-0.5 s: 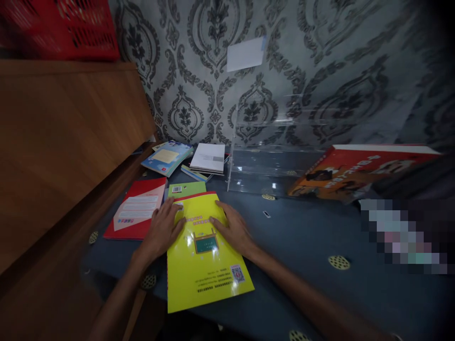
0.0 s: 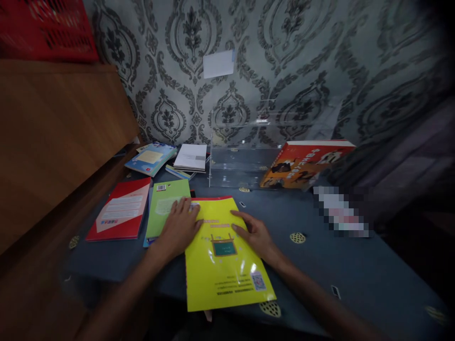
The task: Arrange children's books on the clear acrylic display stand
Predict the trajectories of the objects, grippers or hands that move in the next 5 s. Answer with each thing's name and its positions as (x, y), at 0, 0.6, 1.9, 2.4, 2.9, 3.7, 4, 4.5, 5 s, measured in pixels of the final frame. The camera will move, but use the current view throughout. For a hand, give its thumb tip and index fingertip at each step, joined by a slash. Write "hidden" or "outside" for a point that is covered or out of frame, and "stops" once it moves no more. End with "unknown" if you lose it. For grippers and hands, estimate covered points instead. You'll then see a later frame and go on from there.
yellow children's workbook: (223, 248) (254, 255) (254, 257) (252, 257) (252, 254) (253, 252) (251, 253) (250, 253) (257, 261)
left hand: (199, 220)/(197, 207) (216, 224)/(215, 215) (232, 218)/(223, 207) (249, 222)/(255, 213) outside/(330, 321) (247, 267)/(258, 265) (234, 231)/(242, 226) (231, 316)/(248, 279) (246, 317)/(256, 296)
right hand: (231, 224)/(228, 213) (266, 231)/(259, 220) (249, 216)/(247, 199) (266, 206)/(255, 194) (261, 211)/(257, 191) (218, 234)/(209, 222) (228, 293)/(211, 274) (289, 327)/(269, 290) (313, 333)/(293, 293)

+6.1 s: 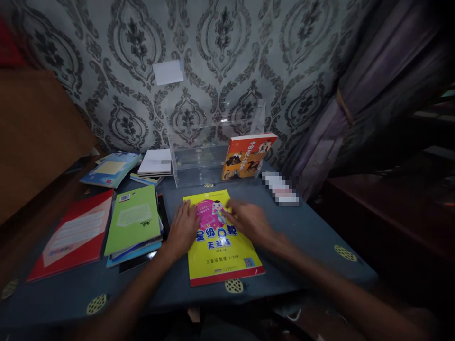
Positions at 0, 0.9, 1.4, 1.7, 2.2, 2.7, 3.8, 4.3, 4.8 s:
left hand: (197, 217)/(196, 208) (201, 214)/(203, 211) (247, 247)/(253, 237) (262, 294)/(270, 273) (218, 283)/(220, 247) (205, 263)/(198, 230) (206, 225)/(198, 210) (205, 226)/(197, 209) (193, 216)/(192, 205)
right hand: (223, 211)/(223, 212) (230, 196)/(220, 189) (227, 200)/(220, 190) (227, 200)/(220, 190) (227, 200)/(220, 191) (216, 248)/(207, 225) (216, 209)/(217, 196) (229, 232)/(230, 214) (229, 246)/(229, 227)

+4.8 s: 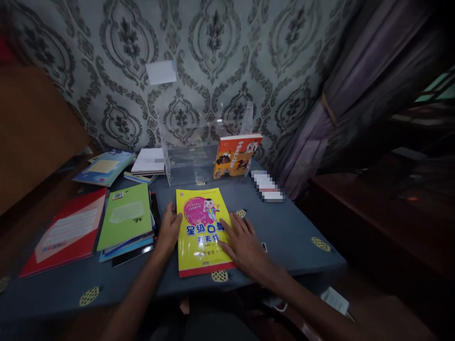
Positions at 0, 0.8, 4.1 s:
yellow children's workbook: (205, 228) (201, 209) (194, 166)
left hand: (184, 212)/(184, 201) (173, 195)/(176, 193) unknown
right hand: (218, 239)/(219, 221) (220, 202)/(209, 200) (216, 169)/(211, 181)

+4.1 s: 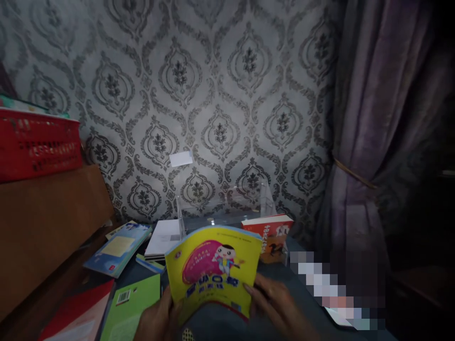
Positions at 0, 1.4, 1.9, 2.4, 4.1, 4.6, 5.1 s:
yellow children's workbook: (213, 270) (197, 167) (198, 174) stops
right hand: (244, 284)/(238, 296) (217, 174)/(215, 176) (215, 180)/(215, 181) (217, 181)/(214, 182) (219, 183)/(216, 181) (217, 178)/(218, 181) (213, 179)/(211, 178)

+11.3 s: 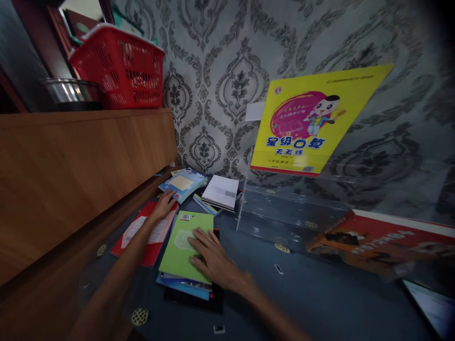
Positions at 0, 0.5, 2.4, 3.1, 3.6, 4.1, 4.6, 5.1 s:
stack of thin books with green cover on top: (188, 245) (188, 245) (188, 245) (188, 245) (189, 254) (192, 257) (193, 257) (193, 253)
left hand: (176, 198)/(177, 192) (158, 207)/(158, 200) (137, 224)/(129, 234) (172, 252)/(174, 234) (170, 291)/(175, 252) (169, 290)/(181, 267) (169, 287)/(181, 266) (137, 257)/(131, 239)
right hand: (190, 260)/(187, 241) (195, 272)/(188, 252) (195, 274)/(188, 256) (192, 288)/(189, 261) (200, 294)/(188, 282) (169, 264)/(168, 244) (191, 239)/(192, 226) (194, 236)/(192, 225)

